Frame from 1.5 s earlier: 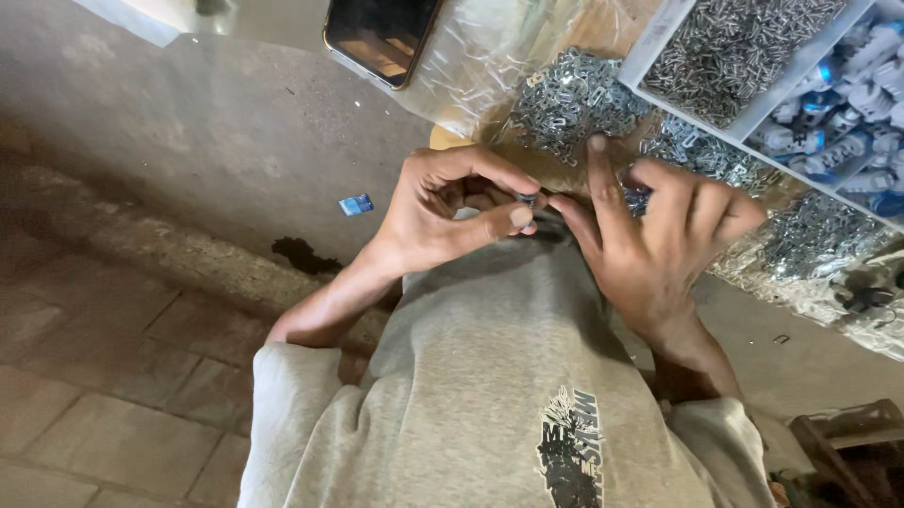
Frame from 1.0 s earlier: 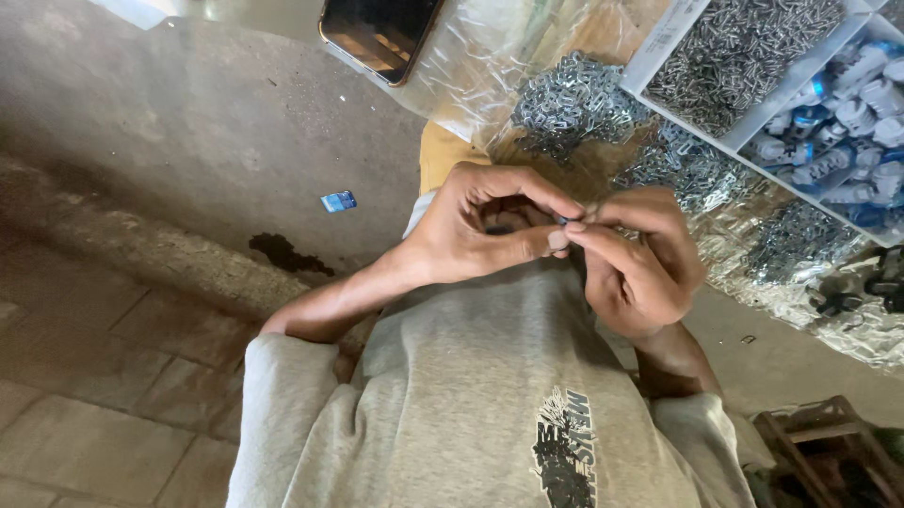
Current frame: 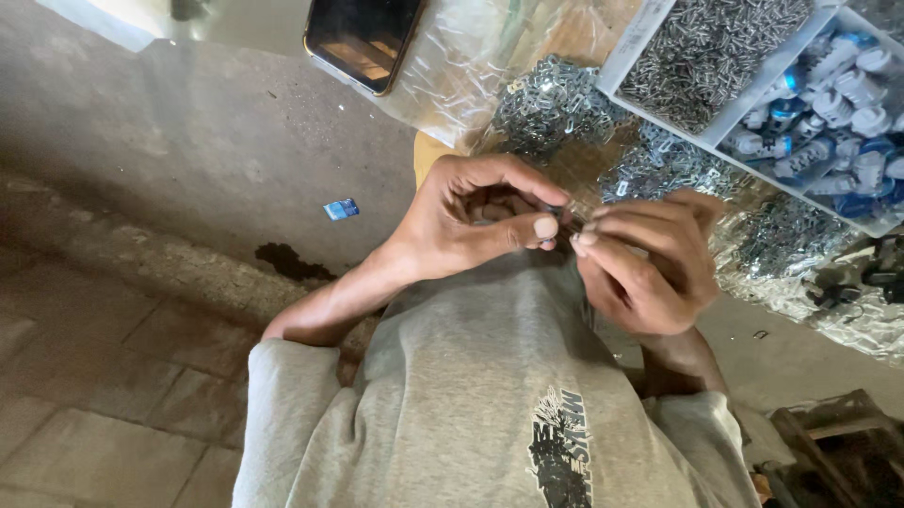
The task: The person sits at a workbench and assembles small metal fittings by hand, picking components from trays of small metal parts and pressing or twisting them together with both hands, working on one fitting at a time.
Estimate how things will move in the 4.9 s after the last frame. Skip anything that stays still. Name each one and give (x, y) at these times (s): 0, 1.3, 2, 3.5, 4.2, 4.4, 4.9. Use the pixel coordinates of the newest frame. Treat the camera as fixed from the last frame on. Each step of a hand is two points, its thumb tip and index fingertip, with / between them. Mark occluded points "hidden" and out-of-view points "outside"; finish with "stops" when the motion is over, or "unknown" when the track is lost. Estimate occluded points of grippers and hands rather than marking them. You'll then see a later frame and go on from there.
grey lock cylinder with blue cap: (557, 222) (711, 310) (701, 287) (709, 270) outside hidden hidden
left hand: (543, 230)/(558, 199) (689, 303)/(713, 288) (686, 296)/(716, 275) (694, 287)/(725, 256) outside outside outside
right hand: (568, 234)/(583, 244) (717, 318)/(762, 353) (899, 313)/(901, 307) (728, 257)/(723, 237) (890, 277)/(885, 255) outside (873, 313)/(870, 314)

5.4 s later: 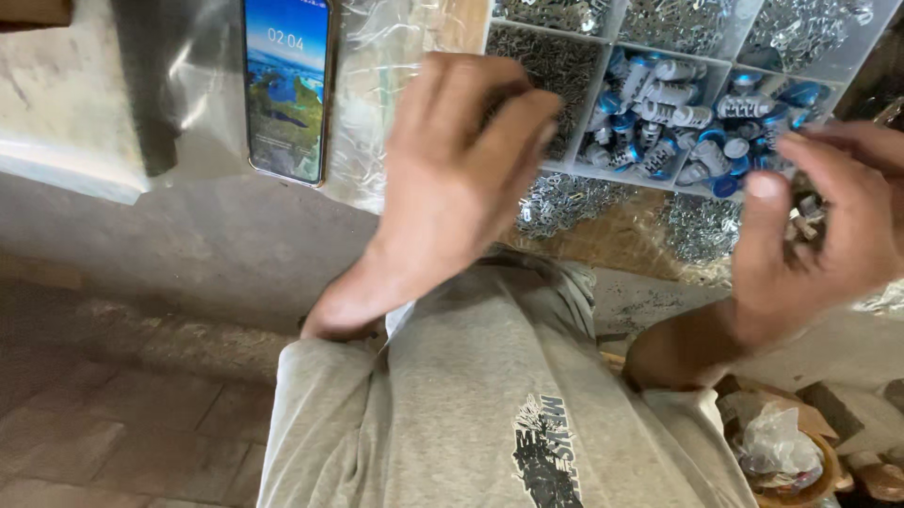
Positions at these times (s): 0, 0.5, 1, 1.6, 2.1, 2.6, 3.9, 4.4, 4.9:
grey lock cylinder with blue cap: hidden hidden hidden (420, 84) (484, 116) (512, 136) (519, 150) stops
left hand: (533, 125)/(530, 100) (587, 136)/(579, 103) (591, 139)/(586, 124) (434, 109)/(405, 93) (487, 143)/(487, 109) (504, 148)/(506, 114) (502, 156)/(511, 121) (513, 176)/(518, 145) (504, 167)/(511, 135)
right hand: (778, 178)/(794, 159) (657, 109)/(665, 67) (662, 119)/(673, 79) (563, 125)/(590, 117) (549, 115)/(570, 111) (528, 121)/(551, 119) (545, 140)/(557, 148) (524, 151)/(560, 154) (545, 136)/(578, 147)

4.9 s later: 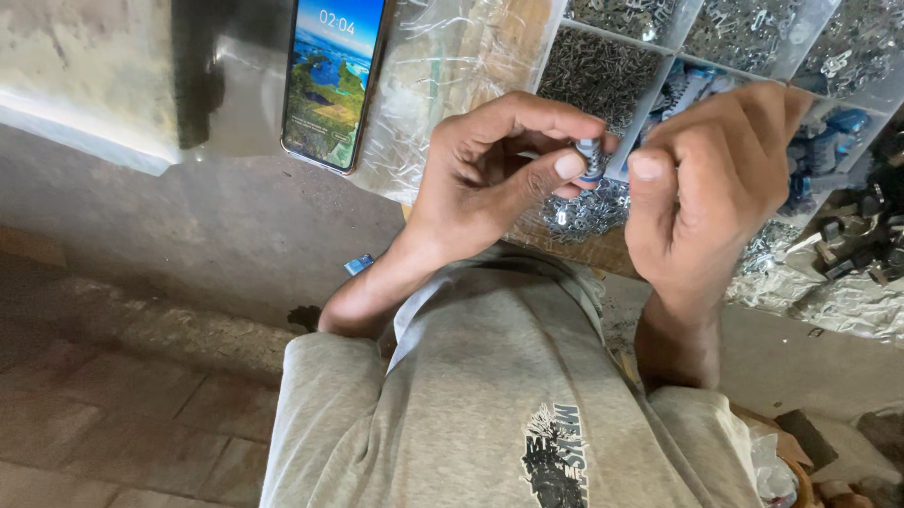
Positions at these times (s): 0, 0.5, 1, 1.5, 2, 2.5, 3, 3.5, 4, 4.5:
grey lock cylinder with blue cap: (590, 158) (591, 152) (581, 211) (579, 282) (610, 292) (617, 297) (625, 296) (601, 310) (578, 275) (579, 271)
left hand: (572, 167)/(584, 136) (578, 172)/(589, 142) (557, 207)/(570, 190) (564, 286)/(572, 256) (594, 299)/(609, 271) (604, 303)/(625, 277) (608, 301)/(629, 275) (593, 328)/(613, 307) (573, 291)/(588, 262) (573, 285)/(587, 258)
right hand: (616, 139)/(645, 153) (591, 144)/(625, 145) outside (788, 286)/(791, 280) (632, 281)/(665, 258) (631, 308)/(652, 313) (633, 300)/(683, 322) (594, 331)/(624, 335) (604, 276)/(634, 261) (593, 282)/(623, 262)

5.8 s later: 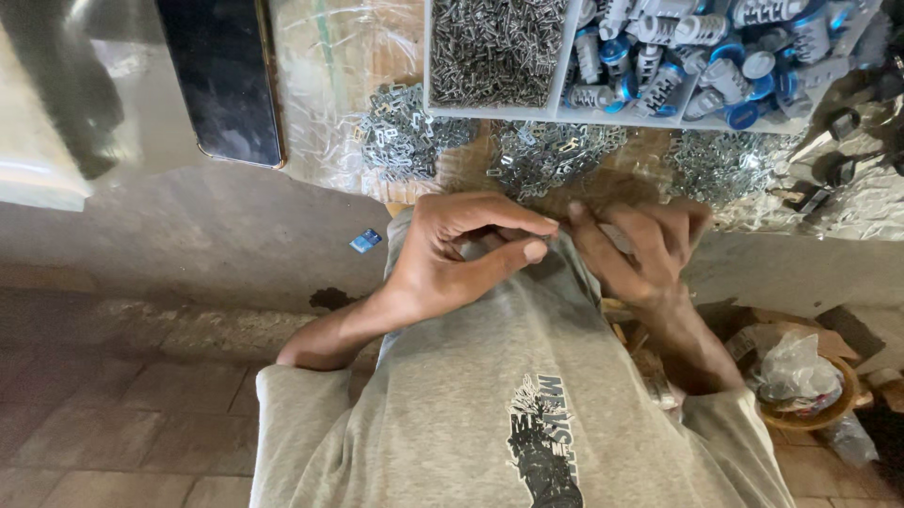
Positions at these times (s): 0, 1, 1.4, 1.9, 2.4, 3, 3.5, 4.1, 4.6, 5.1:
grey lock cylinder with blue cap: (545, 238) (556, 261) (550, 267) (554, 244) (523, 301) (398, 191) (411, 215) (440, 235) (398, 221) (450, 244)
left hand: (535, 251)/(545, 227) (551, 272)/(568, 251) (538, 273)/(555, 251) (544, 259)/(558, 229) (511, 293)/(526, 273) (393, 195)/(384, 162) (403, 223)/(404, 185) (431, 242)/(430, 216) (395, 227)/(392, 196) (443, 253)/(447, 223)
right hand: (565, 222)/(575, 212) (568, 289)/(581, 282) (559, 263)/(590, 208) (575, 245)/(591, 244) (531, 307)/(566, 255) (455, 217)/(465, 159) (459, 210)/(471, 208) (458, 244)/(472, 225) (453, 208)/(455, 196) (451, 247)/(466, 240)

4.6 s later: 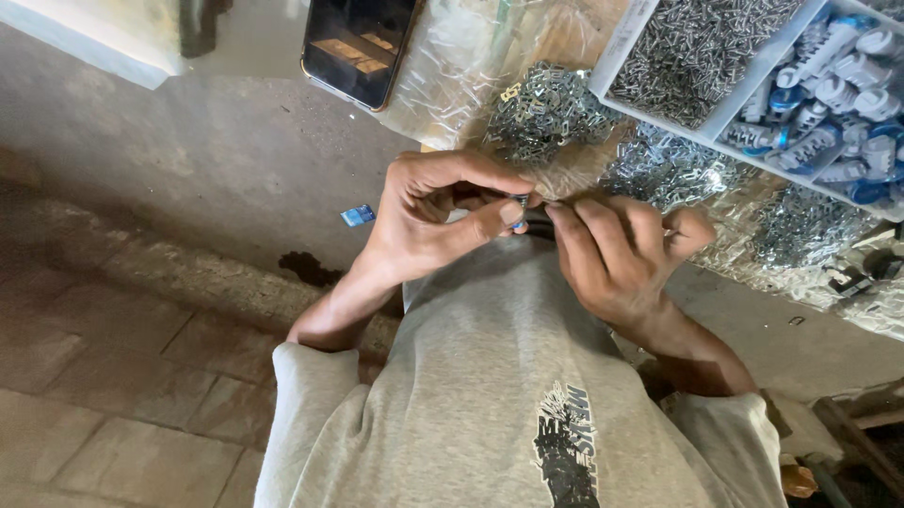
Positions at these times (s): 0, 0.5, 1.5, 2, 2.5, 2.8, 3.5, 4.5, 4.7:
grey lock cylinder with blue cap: (518, 210) (566, 247) (649, 279) (690, 292) hidden hidden hidden hidden hidden
grey lock cylinder with blue cap: hidden hidden hidden hidden hidden hidden hidden (675, 18) (634, 31)
key with black plastic head: hidden hidden (846, 355) (720, 294) hidden hidden hidden hidden hidden
left hand: (512, 215)/(523, 185) (556, 254)/(572, 226) (635, 291)/(640, 272) (658, 287)/(690, 265) (668, 239)/(671, 213) (703, 214)/(718, 193) (753, 133)/(840, 91) (690, 12)/outside (676, 56)/(655, 11)
right hand: (548, 212)/(561, 201) (562, 249)/(588, 248) (875, 349)/(841, 335) (678, 304)/(732, 256) outside outside outside (734, 126)/(779, 93) (758, 96)/(788, 90)

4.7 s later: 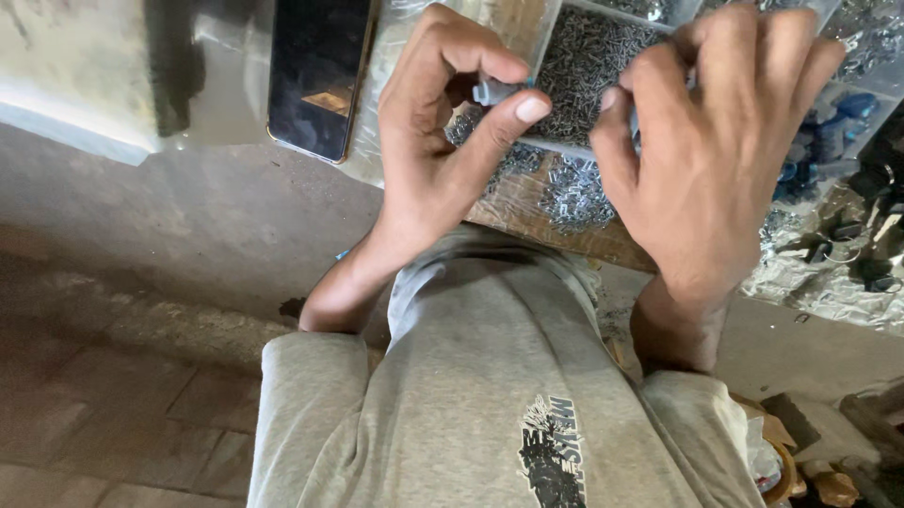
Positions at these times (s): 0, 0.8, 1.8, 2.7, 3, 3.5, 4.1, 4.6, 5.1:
grey lock cylinder with blue cap: (501, 89) (606, 136) (581, 120) (597, 122) (600, 132) (591, 125) (576, 114) (577, 125) (561, 110)
left hand: (538, 103)/(512, 74) (589, 150)/(601, 111) (568, 133)/(575, 95) (581, 135)/(592, 96) (588, 139)/(599, 102) (571, 139)/(576, 100) (562, 136)/(560, 104) (556, 144)/(559, 109) (544, 123)/(542, 85)
right hand: (636, 121)/(656, 115) (608, 137)/(635, 127) (626, 116)/(639, 110) (610, 118)/(634, 119) (602, 126)/(631, 126) (617, 125)/(627, 122) (579, 125)/(616, 121) (578, 120)/(618, 123) (632, 107)/(651, 110)

